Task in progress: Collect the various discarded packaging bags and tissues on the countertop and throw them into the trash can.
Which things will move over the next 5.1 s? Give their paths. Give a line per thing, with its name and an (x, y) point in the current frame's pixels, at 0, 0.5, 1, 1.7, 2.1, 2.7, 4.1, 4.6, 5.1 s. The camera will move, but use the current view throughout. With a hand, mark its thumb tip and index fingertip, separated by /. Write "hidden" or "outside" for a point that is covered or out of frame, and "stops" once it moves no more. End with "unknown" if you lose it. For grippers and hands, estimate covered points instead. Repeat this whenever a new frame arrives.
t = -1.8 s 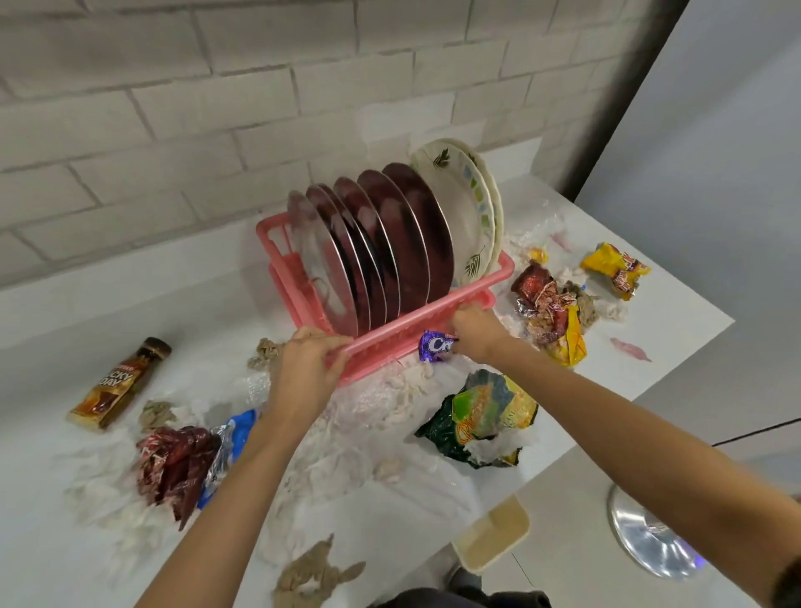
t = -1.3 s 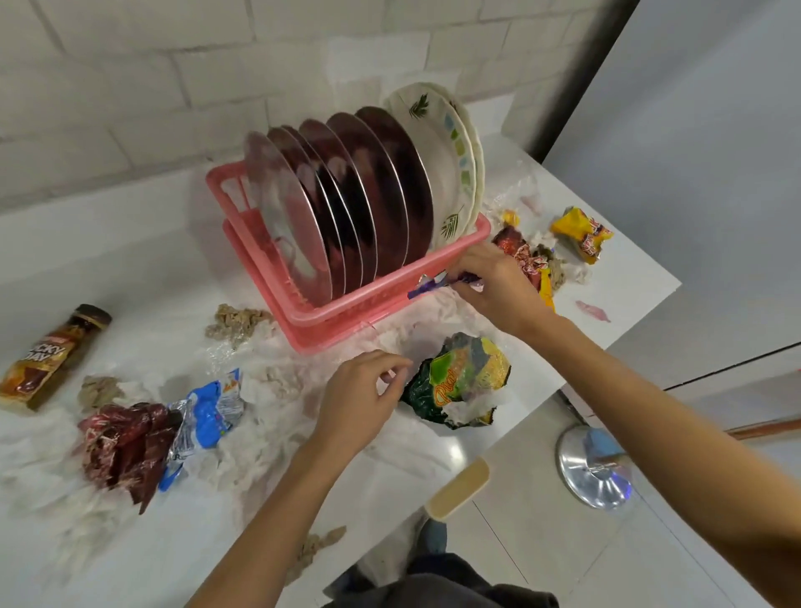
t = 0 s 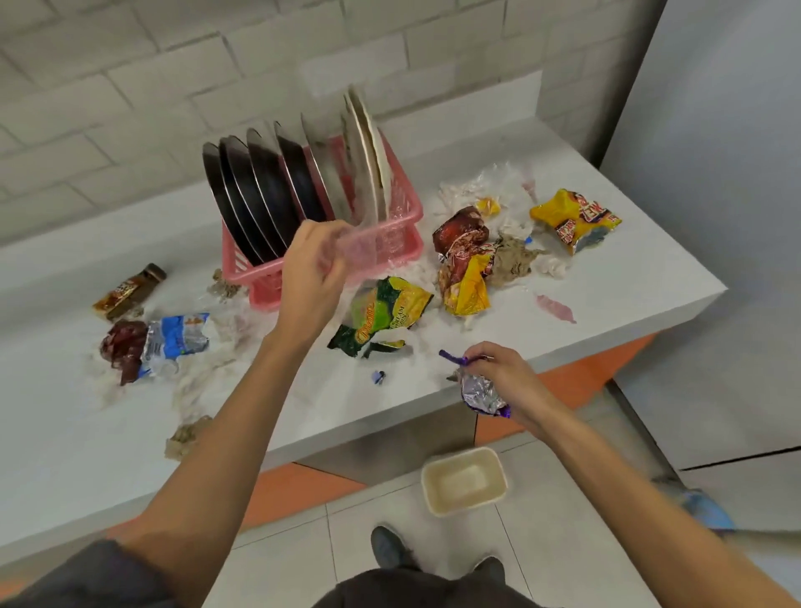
purple foil wrapper: (479, 390) (489, 421) (503, 484) (468, 503) (473, 494) (469, 474) stops
clear plastic bag: (357, 255) (437, 420) (439, 502) hidden hidden hidden hidden hidden hidden
green and yellow snack bag: (379, 315) (379, 315) (379, 315) hidden hidden hidden (386, 308) (394, 288) (379, 305)
white tissue scrap: (390, 337) (390, 337) (390, 337) (390, 337) (390, 337) (390, 337) (390, 337) (383, 346) (373, 358)
left hand: (334, 251)/(353, 229) (414, 402)/(397, 403) (423, 466)/(425, 464) (458, 485)/(456, 479) (467, 489)/(467, 480) (450, 485)/(457, 488) (378, 349)/(387, 332) (396, 353)/(397, 324) (396, 305)/(398, 273)
right hand: (465, 369)/(463, 366) (479, 399)/(478, 388) (521, 484)/(508, 458) (484, 503)/(485, 493) (490, 501)/(490, 487) (469, 498)/(466, 488) (439, 384)/(425, 382) (393, 321)/(407, 315) (379, 334)/(366, 317)

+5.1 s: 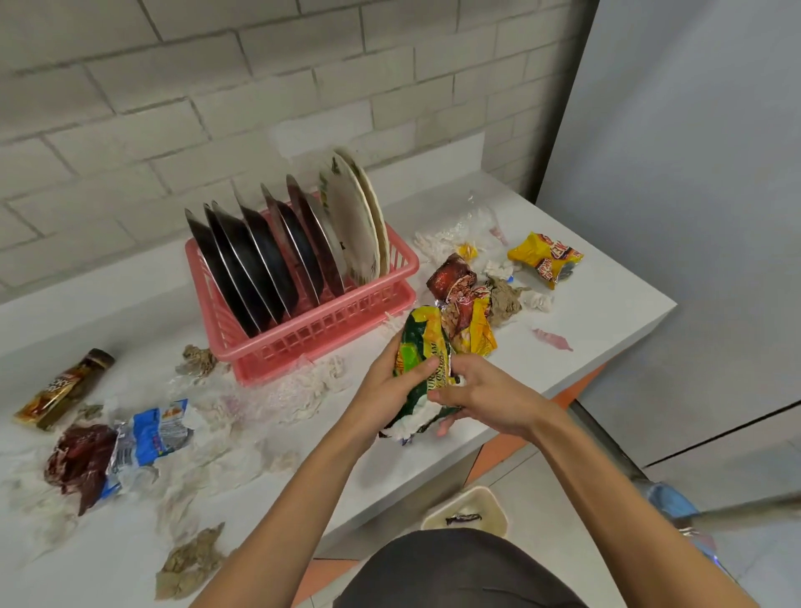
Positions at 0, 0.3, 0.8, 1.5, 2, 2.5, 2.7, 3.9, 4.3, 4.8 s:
green and yellow snack bag: (422, 364) (402, 356) (382, 369) (526, 536) (472, 517) (473, 552) stops
white tissue scrap: (413, 420) (415, 405) (434, 374) (562, 539) (486, 519) (482, 526) (492, 540) stops
red and yellow snack bag: (473, 323) (473, 323) (473, 323) (473, 323) hidden hidden hidden (489, 348) (532, 434) (522, 515)
small white tissue wad: hidden hidden hidden hidden hidden hidden hidden (447, 375) (476, 416) (485, 518)
left hand: (440, 362)/(432, 328) (404, 345)/(399, 314) (371, 358)/(378, 313) (504, 515)/(523, 503) (488, 518)/(477, 508) (462, 530)/(463, 520) (470, 525)/(475, 524) (441, 378)/(438, 353) (476, 397)/(476, 383) (489, 524)/(488, 516)
right hand: (427, 394)/(407, 378) (424, 366)/(407, 377) (459, 376)/(442, 369) (580, 538)/(558, 534) (493, 522)/(480, 514) (487, 527)/(477, 521) (481, 517)/(482, 525) (473, 350)/(479, 316) (535, 422)/(534, 389) (534, 512)/(514, 487)

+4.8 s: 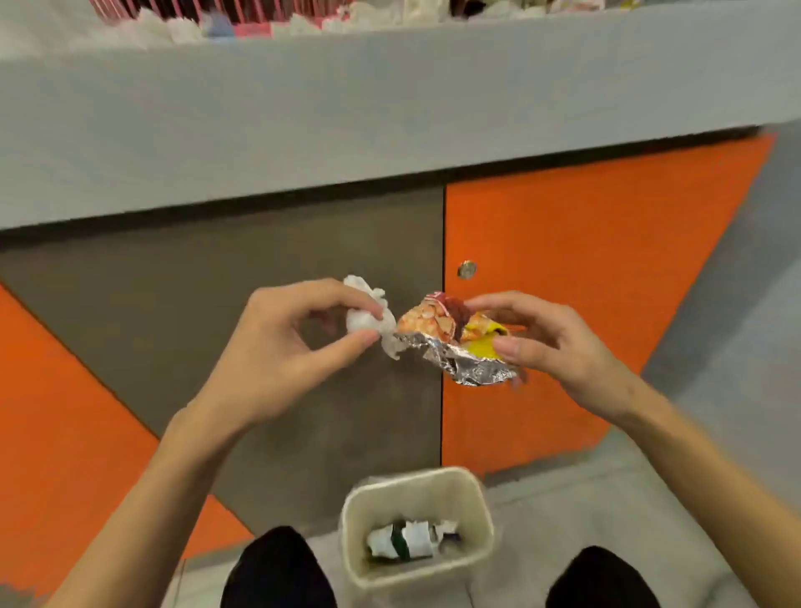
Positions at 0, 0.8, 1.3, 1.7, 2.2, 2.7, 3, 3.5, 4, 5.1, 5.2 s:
red and yellow snack bag: (458, 338) (438, 544) stops
small white tissue wad: (370, 316) (373, 552) stops
clear plastic bag: hidden hidden hidden hidden hidden outside outside outside (323, 169) hidden hidden
small blue candy wrapper: (218, 25) (218, 25) (218, 25) (218, 25) (220, 12) outside outside outside (354, 152) hidden hidden
left hand: (377, 332)/(380, 318) (401, 507)/(410, 490) (275, 246)/(299, 243) outside (40, 50)/(43, 30) outside outside unknown
right hand: (492, 344)/(462, 308) (437, 499)/(432, 478) (343, 235)/(339, 249) outside (230, 40)/(187, 21) (251, 37)/(195, 5) (254, 32)/outside outside (366, 184)/(349, 163) (466, 523)/(452, 516) (463, 522)/(448, 518)

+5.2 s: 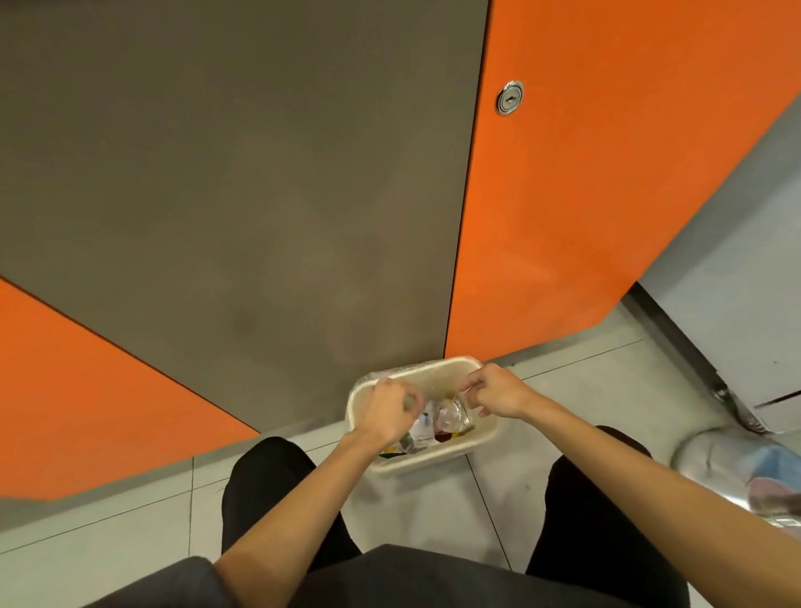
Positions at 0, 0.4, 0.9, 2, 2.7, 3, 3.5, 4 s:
left hand: (412, 404)/(425, 408) (415, 315)/(428, 339) unknown
right hand: (474, 400)/(458, 397) (443, 321)/(431, 327) outside unknown

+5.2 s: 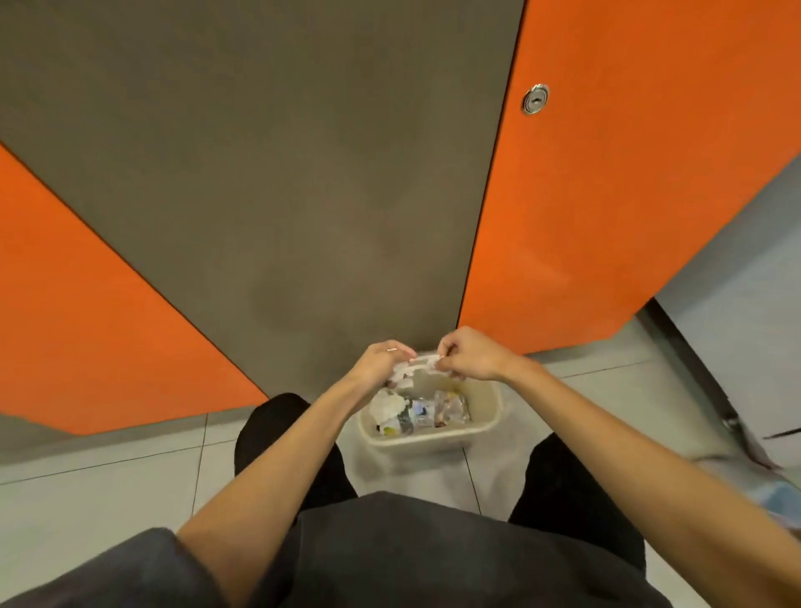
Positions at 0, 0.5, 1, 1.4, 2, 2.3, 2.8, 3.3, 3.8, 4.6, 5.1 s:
long crumpled white tissue: (403, 372) (402, 410) (402, 410) (402, 410) (402, 410) (402, 410) (402, 410) (402, 410) (402, 410) (402, 410) hidden
small crumpled white tissue: (429, 365) (432, 408) (432, 408) (432, 408) (432, 408) (432, 408) (432, 408) (432, 408) (432, 408) (432, 408) hidden
crumpled brown paper napkin: hidden hidden hidden outside outside outside outside outside outside (296, 299) (405, 430)
left hand: (409, 357)/(419, 360) (392, 368)/(407, 366) outside outside outside outside outside outside unknown
right hand: (438, 365)/(444, 370) (460, 371)/(441, 364) outside outside outside outside outside outside outside unknown

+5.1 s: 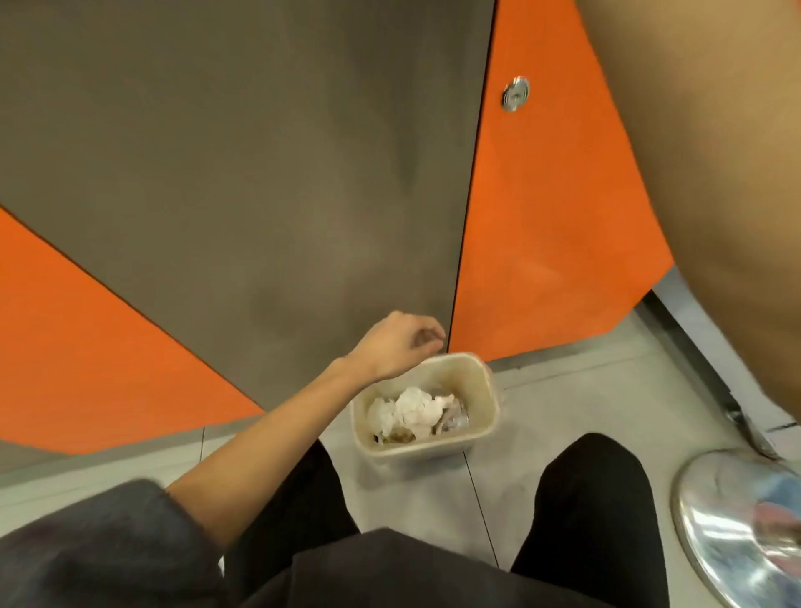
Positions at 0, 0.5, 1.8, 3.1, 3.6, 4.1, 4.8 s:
dark red snack bag: outside outside outside hidden hidden (483, 296) (443, 384)
large crumpled white tissue: outside outside outside outside hidden (389, 296) (405, 400)

